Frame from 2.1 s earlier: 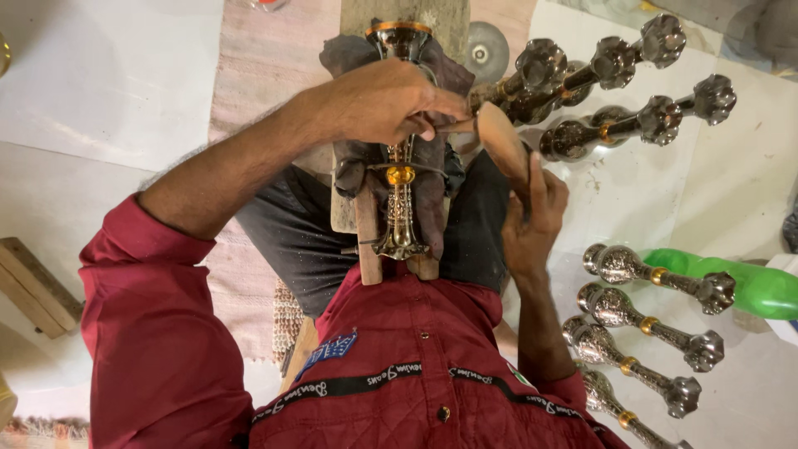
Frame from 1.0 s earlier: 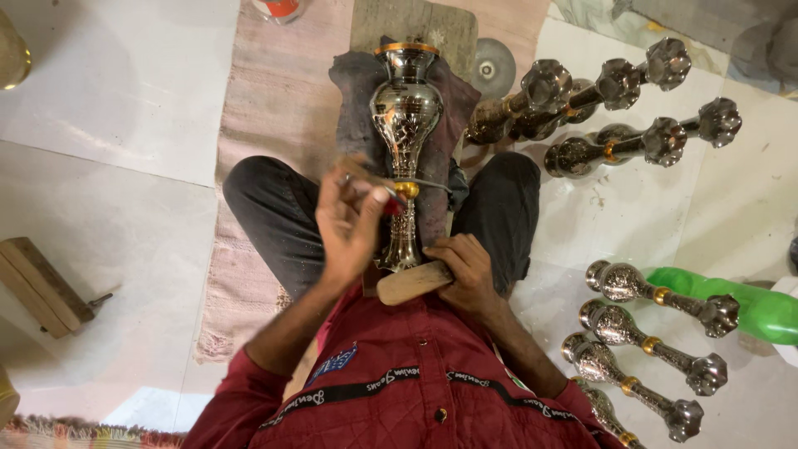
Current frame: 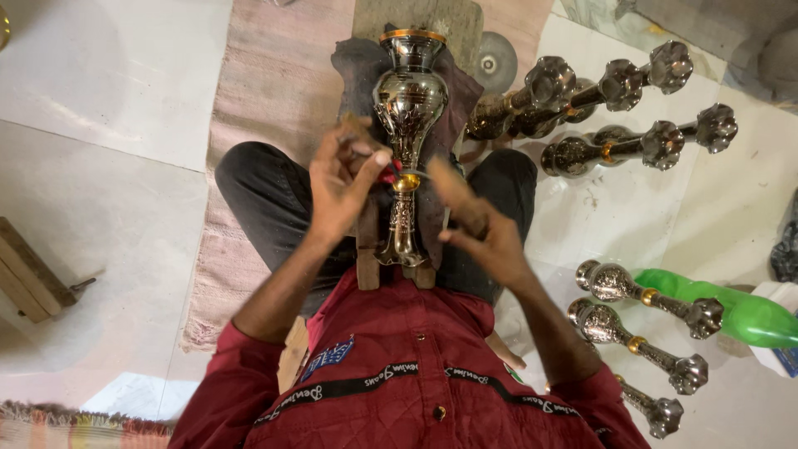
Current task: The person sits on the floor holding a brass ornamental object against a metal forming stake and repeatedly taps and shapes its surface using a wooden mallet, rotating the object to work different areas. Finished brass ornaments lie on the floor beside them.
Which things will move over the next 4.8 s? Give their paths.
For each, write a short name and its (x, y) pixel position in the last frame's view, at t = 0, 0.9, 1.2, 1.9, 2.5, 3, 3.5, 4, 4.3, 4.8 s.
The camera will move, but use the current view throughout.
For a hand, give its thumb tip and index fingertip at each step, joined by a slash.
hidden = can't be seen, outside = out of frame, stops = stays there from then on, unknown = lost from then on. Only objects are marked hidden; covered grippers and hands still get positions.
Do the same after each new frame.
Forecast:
wooden mallet stick: (456, 200) (541, 68) (564, 69) (581, 69) (538, 89) (561, 97) (531, 97) (510, 105) (491, 105) (475, 60)
small chisel with red band: (372, 147) (445, 104) (448, 106) (452, 111) (454, 114) (454, 116) (451, 121) (442, 117) (385, 112) (385, 129)
left hand: (383, 154)/(369, 128) (434, 136)/(454, 94) (434, 139)/(453, 90) (434, 136)/(458, 93) (430, 133)/(460, 97) (431, 136)/(463, 99) (436, 141)/(466, 101) (431, 126)/(460, 107) (404, 115)/(390, 85) (404, 124)/(381, 106)
right hand: (443, 239)/(455, 216) (515, 118)/(535, 91) (521, 114)/(540, 113) (520, 120)/(530, 121) (527, 125)/(539, 107) (531, 121)/(544, 115) (530, 129)/(548, 119) (528, 145)/(544, 129) (510, 142)/(540, 127) (551, 64)/(549, 41)

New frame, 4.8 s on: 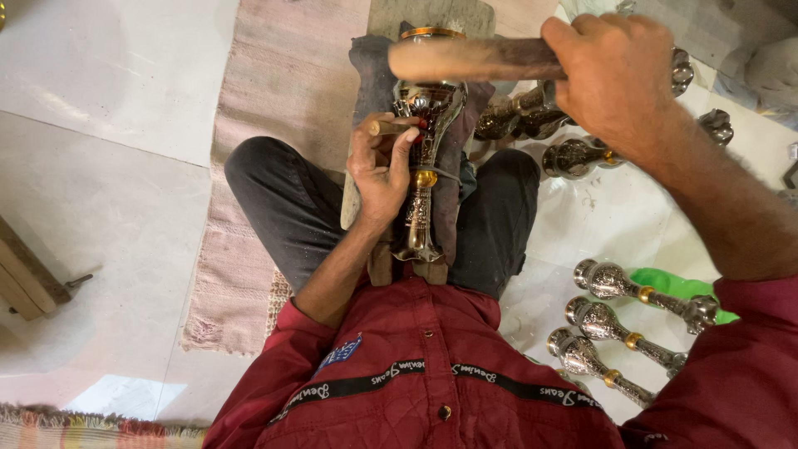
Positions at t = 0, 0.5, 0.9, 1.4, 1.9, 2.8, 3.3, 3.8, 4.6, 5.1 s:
wooden mallet stick: (486, 60) (423, 53) (415, 79) (381, 44) (387, 45) (418, 70) (401, 50) (425, 63) (436, 68) (472, 70)
small chisel with red band: (397, 126) (396, 124) (400, 125) (398, 120) (399, 120) (404, 119) (405, 118) (404, 119) (405, 120) (394, 103)
left hand: (415, 121)/(393, 103) (415, 118)/(387, 95) (415, 113)/(392, 94) (415, 116)/(387, 92) (415, 114)/(387, 89) (420, 114)/(397, 87) (423, 113)/(398, 81) (422, 113)/(406, 91) (420, 118)/(403, 87) (415, 103)/(390, 58)
right hand: (561, 66)/(561, 43) (527, 40)/(505, 16) (492, 29)/(467, 18) (487, 58)/(462, 6) (482, 65)/(456, 9) (495, 53)/(470, 24) (482, 65)/outside (509, 39)/(512, 30) (522, 57)/(503, 28) (517, 110)/(524, 55)

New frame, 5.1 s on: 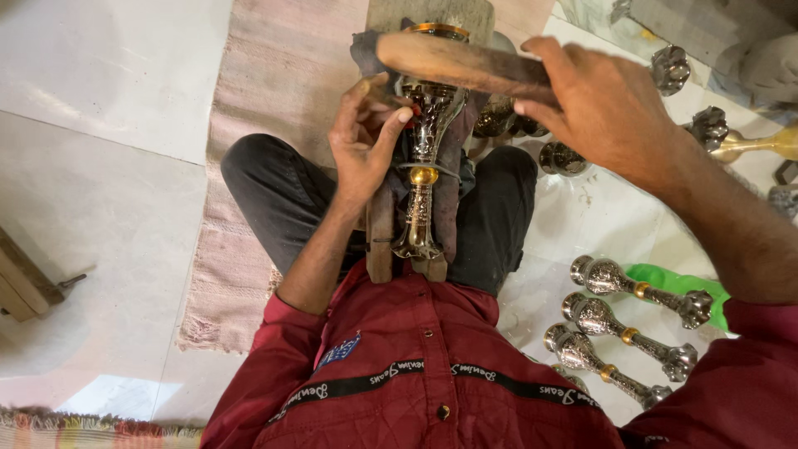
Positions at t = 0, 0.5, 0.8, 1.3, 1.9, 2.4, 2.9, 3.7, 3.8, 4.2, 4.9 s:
wooden mallet stick: (471, 67) (495, 61) (482, 43) (458, 70) (478, 73) (472, 74) (485, 74) (505, 67) (512, 56) (531, 57) (468, 56)
small chisel with red band: (393, 100) (408, 105) (407, 106) (408, 112) (411, 115) (411, 115) (414, 114) (414, 104) (403, 98) (401, 103) (407, 107)
left hand: (414, 100)/(389, 54) (424, 104)/(409, 71) (425, 103)/(406, 74) (426, 104)/(410, 89) (428, 107)/(417, 91) (428, 112)/(421, 93) (430, 114)/(425, 94) (427, 105)/(420, 70) (421, 96)/(405, 58) (426, 93)/(406, 84) (423, 96)/(399, 80)
right hand: (516, 107)/(524, 52) (552, 95)/(535, 54) (576, 76)/(533, 37) (562, 76)/(503, 53) (583, 76)/(512, 55) (580, 86)/(526, 55) (595, 82)/(531, 54) (606, 89)/(556, 56) (594, 92)/(559, 57) (590, 92)/(549, 53) (569, 46)/(510, 18)

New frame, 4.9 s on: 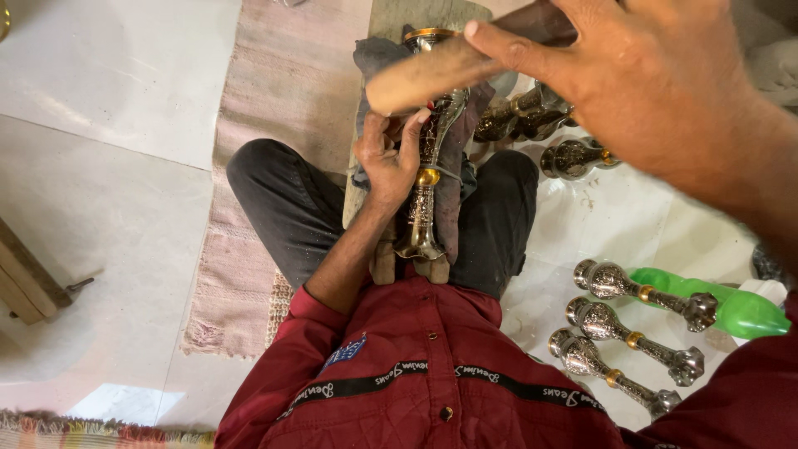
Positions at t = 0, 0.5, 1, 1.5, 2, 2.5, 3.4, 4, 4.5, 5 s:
wooden mallet stick: (468, 60) (441, 55) (447, 62) (453, 72) (473, 61) (478, 62) (482, 70) (491, 78) (503, 93) (515, 112)
small chisel with red band: (409, 112) (408, 109) (411, 109) (413, 110) (416, 111) (420, 110) hidden hidden (436, 76) (464, 96)
left hand: (424, 101)/(401, 86) (425, 104)/(406, 92) (427, 103)/(408, 86) (426, 105)/(412, 92) (426, 106)/(413, 90) (427, 107)/(415, 92) (429, 113)/(428, 96) (433, 111)/(433, 91) (437, 97)/(444, 62) (453, 119)/(472, 80)
right hand: (567, 49)/(508, 22) (572, 54)/(502, 24) (584, 61)/(519, 43) (592, 62)/(533, 48) (595, 71)/(535, 39) (602, 56)/(535, 38) (570, 82)/(525, 40) (577, 83)/(537, 52) (533, 152)/(536, 100) (551, 161)/(554, 112)

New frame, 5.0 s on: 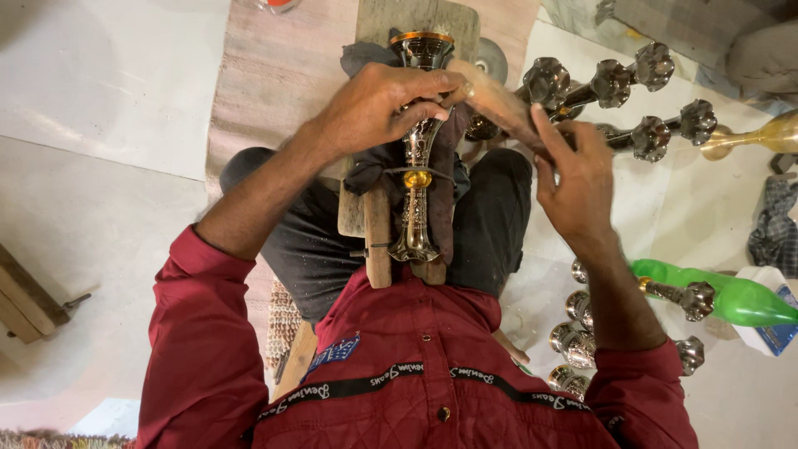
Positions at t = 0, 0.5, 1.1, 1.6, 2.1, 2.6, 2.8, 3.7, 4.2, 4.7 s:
wooden mallet stick: (505, 110) (540, 102) (616, 94) (668, 105) (646, 118) (644, 128) (589, 131) (516, 104) (531, 88) (593, 91)
small chisel with red band: (454, 96) (459, 97) (465, 99) (468, 101) (471, 104) (475, 107) (476, 109) (449, 89) (453, 91) (461, 90)
left hand: (444, 119)/(461, 80) (443, 120)/(465, 81) (448, 120)/(474, 83) (451, 117)/(485, 81) (446, 116)/(478, 90) (446, 119)/(484, 95) (453, 121)/(492, 94) (441, 111)/(458, 66) (440, 111)/(459, 74) (446, 113)/(471, 75)
right hand: (544, 157)/(544, 108) (560, 151)/(576, 104) (564, 151)/(599, 109) (565, 155)/(590, 129) (560, 157)/(613, 123) (560, 161)/(607, 130) (560, 174)/(601, 144) (558, 155)/(561, 104) (575, 139)/(596, 92) (579, 140)/(612, 100)

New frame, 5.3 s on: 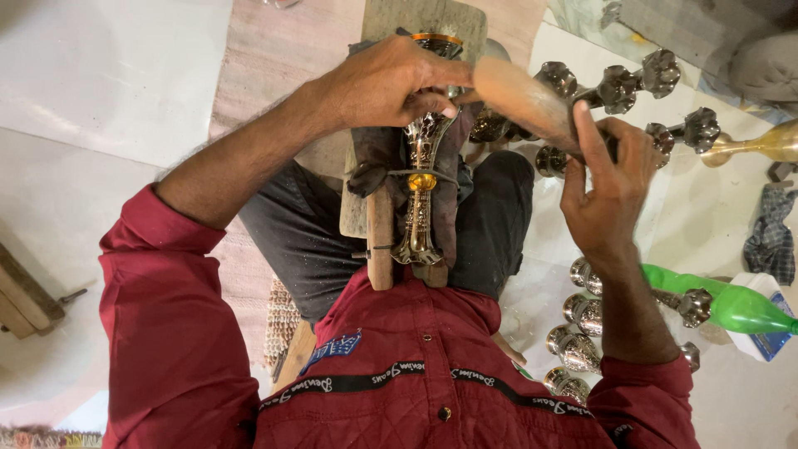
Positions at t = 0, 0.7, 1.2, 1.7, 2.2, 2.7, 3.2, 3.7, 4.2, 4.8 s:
wooden mallet stick: (530, 107) (640, 104) (570, 116) (542, 124) (526, 119) (633, 68) (569, 73) (511, 92) (501, 110) (597, 90)
small chisel with red band: (464, 99) (471, 101) (474, 104) (471, 106) (467, 85) (456, 73) (458, 75) (439, 57) (466, 74) (473, 78)
left hand: (451, 115)/(479, 80) (452, 114)/(481, 84) (450, 116)/(483, 93) (447, 117)/(485, 94) (449, 103)/(478, 70) (446, 94)/(464, 54) (447, 95)/(465, 53) (425, 79)/(443, 38) (448, 99)/(475, 55) (453, 98)/(484, 57)
right hand: (580, 163)/(608, 114) (572, 156)/(611, 115) (579, 165)/(607, 119) (588, 175)/(615, 137) (553, 178)/(561, 131) (590, 122)/(618, 75) (595, 132)/(609, 81) (555, 150)/(559, 102) (529, 161)/(535, 112) (574, 140)/(604, 91)

